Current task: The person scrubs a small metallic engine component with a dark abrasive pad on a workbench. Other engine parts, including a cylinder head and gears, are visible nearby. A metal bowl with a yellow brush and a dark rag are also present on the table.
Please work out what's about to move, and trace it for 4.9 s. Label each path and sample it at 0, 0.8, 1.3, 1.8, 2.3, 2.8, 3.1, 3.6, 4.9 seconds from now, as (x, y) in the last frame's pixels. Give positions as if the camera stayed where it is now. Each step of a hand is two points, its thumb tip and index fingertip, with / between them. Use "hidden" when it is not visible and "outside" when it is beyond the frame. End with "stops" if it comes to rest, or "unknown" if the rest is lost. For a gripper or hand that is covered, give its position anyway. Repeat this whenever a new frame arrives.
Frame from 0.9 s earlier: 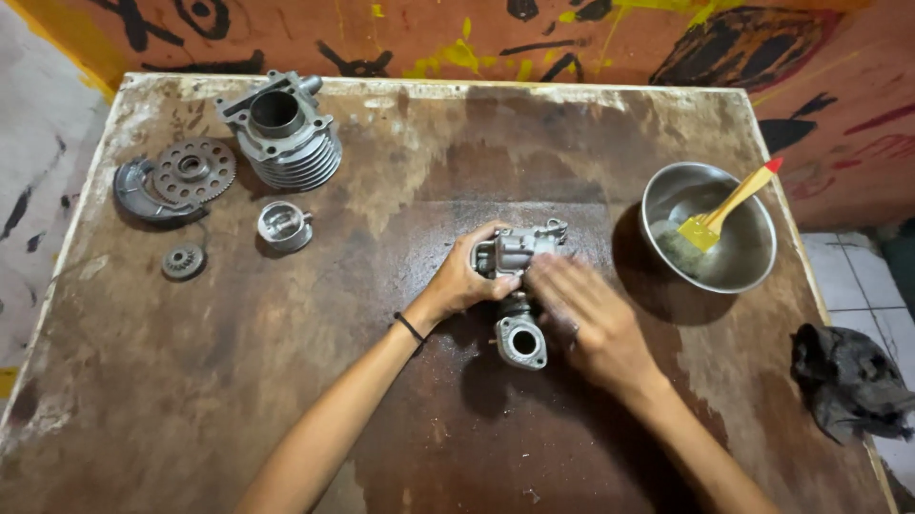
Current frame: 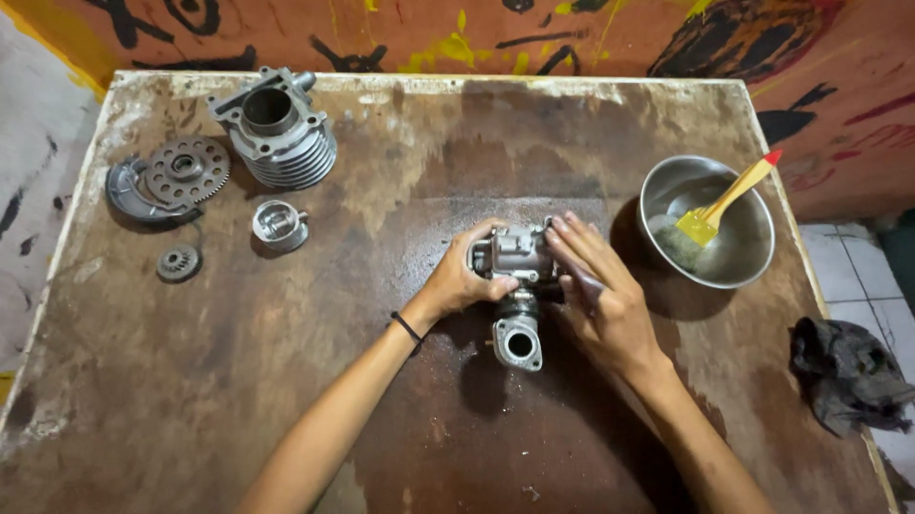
dark abrasive pad: (575, 277) (554, 265) (545, 250) (541, 253) (523, 253) (537, 253) (540, 258) (543, 257) (545, 248)
right hand: (561, 275)/(550, 236) (538, 270)/(529, 229) (535, 262)/(513, 233) (539, 251)/(515, 232) (522, 262)/(504, 244) (530, 261)/(507, 247) (537, 257)/(514, 245) (541, 263)/(513, 247) (541, 269)/(520, 214)

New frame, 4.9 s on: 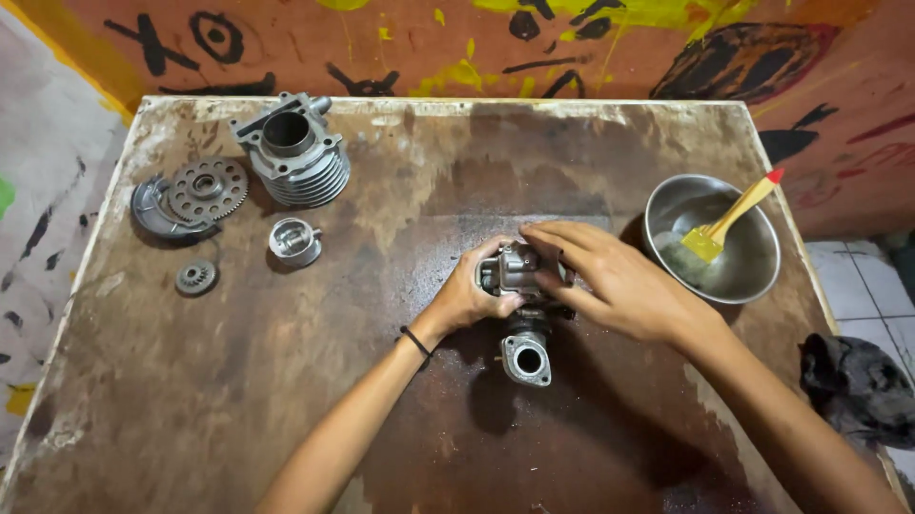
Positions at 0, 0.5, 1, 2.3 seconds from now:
dark abrasive pad: (552, 263) (570, 209) (540, 240) (541, 250)
right hand: (548, 283)/(528, 230) (573, 235)/(576, 216) (561, 287)/(537, 252) (548, 295)/(538, 253)

